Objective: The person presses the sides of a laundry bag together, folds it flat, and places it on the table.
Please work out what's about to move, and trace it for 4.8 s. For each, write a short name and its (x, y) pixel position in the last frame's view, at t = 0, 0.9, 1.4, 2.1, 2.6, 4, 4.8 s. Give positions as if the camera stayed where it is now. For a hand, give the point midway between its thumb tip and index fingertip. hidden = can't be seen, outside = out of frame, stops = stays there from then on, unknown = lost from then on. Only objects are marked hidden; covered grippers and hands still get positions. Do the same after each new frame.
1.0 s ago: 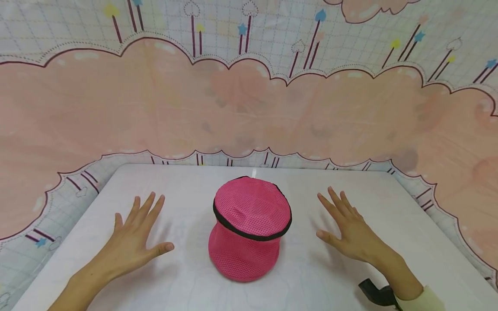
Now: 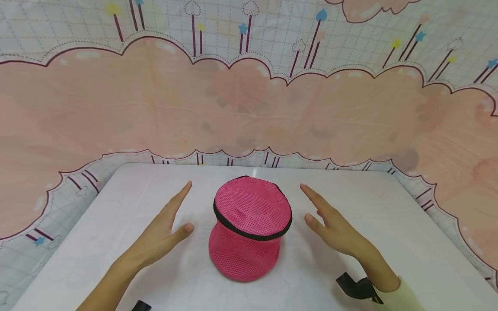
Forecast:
left hand: (190, 202) (206, 198) (212, 194) (217, 199) (224, 205) (225, 212) (227, 215)
right hand: (297, 201) (287, 198) (276, 200) (278, 204) (274, 206) (266, 211) (262, 214)

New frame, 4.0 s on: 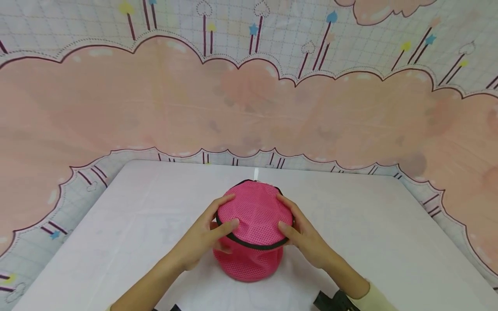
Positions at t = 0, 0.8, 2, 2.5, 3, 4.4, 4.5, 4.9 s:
left hand: (232, 208) (233, 211) (238, 223) (240, 226) stops
right hand: (271, 209) (267, 212) (263, 218) (260, 220) (259, 221) (257, 224) stops

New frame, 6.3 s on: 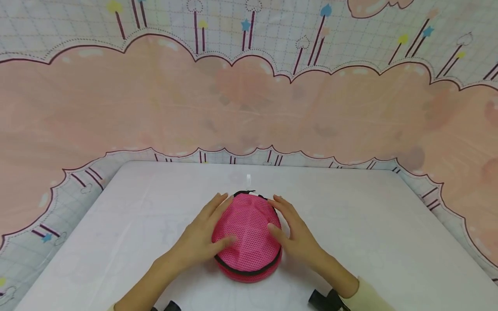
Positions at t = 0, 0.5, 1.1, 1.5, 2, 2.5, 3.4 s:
left hand: (231, 218) (239, 231) (241, 240) stops
right hand: (263, 213) (252, 227) (248, 233) stops

